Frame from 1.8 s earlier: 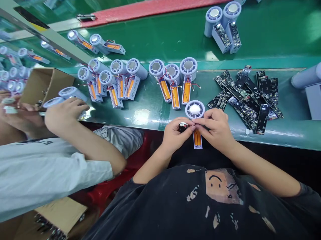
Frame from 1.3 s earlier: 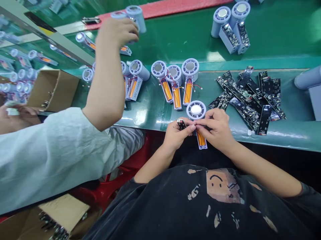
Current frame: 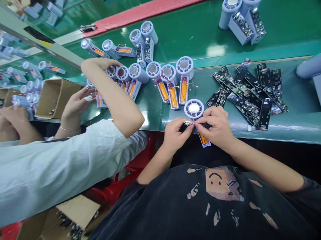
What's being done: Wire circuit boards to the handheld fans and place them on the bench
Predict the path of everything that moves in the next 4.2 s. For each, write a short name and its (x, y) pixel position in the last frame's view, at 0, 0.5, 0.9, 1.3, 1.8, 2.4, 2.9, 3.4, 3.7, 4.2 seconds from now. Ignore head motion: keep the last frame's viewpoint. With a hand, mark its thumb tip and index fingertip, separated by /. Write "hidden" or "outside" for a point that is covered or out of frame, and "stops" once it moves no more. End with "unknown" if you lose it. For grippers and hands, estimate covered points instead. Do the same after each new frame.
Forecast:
left hand: (193, 125)/(194, 125) (184, 132)/(188, 124) (182, 131)/(186, 123) (186, 132)/(191, 124) (187, 133)/(190, 126) (186, 135)/(187, 125) (186, 133)/(191, 123) (191, 134)/(191, 133) (188, 131)/(188, 133) (188, 133)/(186, 129)
right hand: (196, 121)/(194, 125) (197, 124)/(197, 129) (193, 124)/(196, 131) (193, 123)/(198, 131) (193, 126)/(195, 130) (206, 129)/(201, 122) (199, 127)/(191, 130) (195, 133)/(190, 128) (192, 133)/(187, 131) (193, 130)/(191, 131)

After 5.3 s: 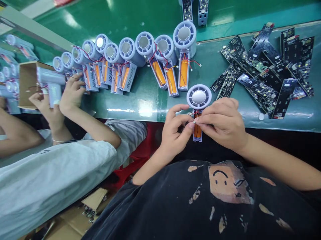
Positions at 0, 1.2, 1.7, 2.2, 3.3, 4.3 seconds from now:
left hand: (193, 124)/(193, 125) (192, 123)/(194, 115) (191, 120)/(187, 111) (189, 119)/(186, 110) (190, 121)/(189, 125) (189, 119)/(186, 111)
right hand: (197, 119)/(196, 124) (196, 112)/(199, 121) (216, 96)/(216, 89) (206, 118)/(202, 121) (194, 121)/(190, 120) (197, 114)/(196, 116)

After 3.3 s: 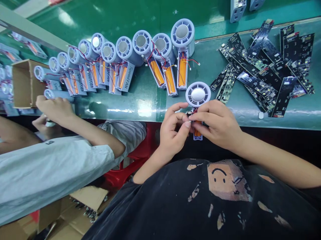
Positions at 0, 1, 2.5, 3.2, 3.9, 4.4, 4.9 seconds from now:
lavender handheld fan with orange battery: (198, 105) (199, 106) (200, 108) (199, 107) (194, 100) (194, 108) (195, 108)
black circuit board: (189, 115) (188, 114) (193, 116) (203, 128) (210, 124) (208, 129) (209, 128)
left hand: (190, 121)/(188, 125) (189, 118)/(186, 111) (192, 122)/(194, 113) (207, 150)/(187, 115) (194, 125)/(197, 104) (190, 117)/(192, 116) (194, 121)/(192, 119)
right hand: (194, 121)/(190, 120) (197, 114)/(195, 115) (200, 107)/(199, 100) (199, 134)/(209, 132) (204, 122)/(200, 126) (204, 126)/(198, 130) (203, 124)/(200, 129)

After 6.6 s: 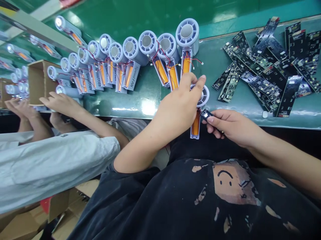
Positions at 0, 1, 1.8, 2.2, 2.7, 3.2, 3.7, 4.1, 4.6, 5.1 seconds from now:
lavender handheld fan with orange battery: (199, 107) (196, 107) (203, 107) outside outside stops
black circuit board: (211, 120) (208, 109) (218, 111) outside outside stops
lavender handheld fan with orange battery: (187, 47) (187, 47) (187, 47) (187, 47) (191, 53) (210, 70) (209, 67) (208, 68) (208, 73) (208, 94)
black circuit board: (229, 86) (229, 86) (229, 86) (229, 86) (229, 86) (239, 87) (246, 89) (189, 104) (198, 86) (190, 103)
left hand: (196, 103)/(209, 81) (202, 111)/(204, 100) (200, 115)/(197, 73) (188, 95)/(191, 77) (194, 86)/(192, 72) (212, 110)/(208, 106) (227, 120)/(226, 117) (200, 109)/(200, 104) (203, 83)/(201, 89) (206, 103)/(202, 102)
right hand: (201, 118)/(204, 125) (211, 114)/(209, 106) (211, 113)/(215, 106) outside (255, 93)/(250, 83) (246, 88)/(241, 84) (258, 106)/(262, 114) (216, 128)/(202, 130) (212, 101)/(209, 99) (208, 102)/(203, 102)

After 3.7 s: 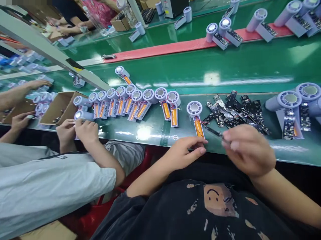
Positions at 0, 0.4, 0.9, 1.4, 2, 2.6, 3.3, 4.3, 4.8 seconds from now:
lavender handheld fan with orange battery: (196, 117) (195, 117) (196, 118) (196, 132) stops
black circuit board: (216, 133) (184, 137) (190, 123) (184, 135) (176, 134) (176, 139) (178, 142) (181, 145) (180, 145)
left hand: (207, 151)/(209, 148) (191, 142)/(191, 137) (194, 122)/(193, 126) (195, 137)/(193, 136) (177, 132)/(184, 133) (178, 138)/(179, 133) (183, 142)/(182, 138) (185, 145)/(185, 142) (184, 146)/(184, 142)
right hand: (221, 144)/(221, 149) (201, 156)/(192, 157) (200, 135)/(198, 134) (197, 136)/(194, 136) (196, 138)/(194, 139) (195, 137)/(193, 139) (195, 138)/(195, 143) (193, 137)/(194, 142) (191, 140)/(189, 140)

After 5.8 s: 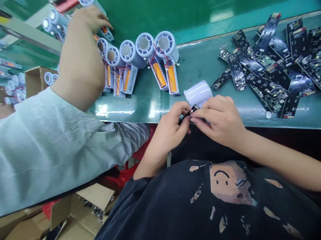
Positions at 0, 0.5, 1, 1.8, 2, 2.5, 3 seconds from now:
black circuit board: (187, 115) (193, 110) (195, 107) (194, 109) (194, 107) (190, 113) (193, 114)
left hand: (188, 118)/(191, 110) (191, 115)/(196, 117) (190, 115)/(198, 111) (194, 117)/(196, 120) (195, 114)/(194, 122) (191, 116)/(193, 106) (189, 120)/(195, 106)
right hand: (192, 116)/(192, 117) (197, 113)/(194, 112) (207, 113)/(205, 116) (199, 116)/(197, 119) (199, 116)/(197, 115) (206, 111)/(207, 117) (206, 109)/(209, 117)

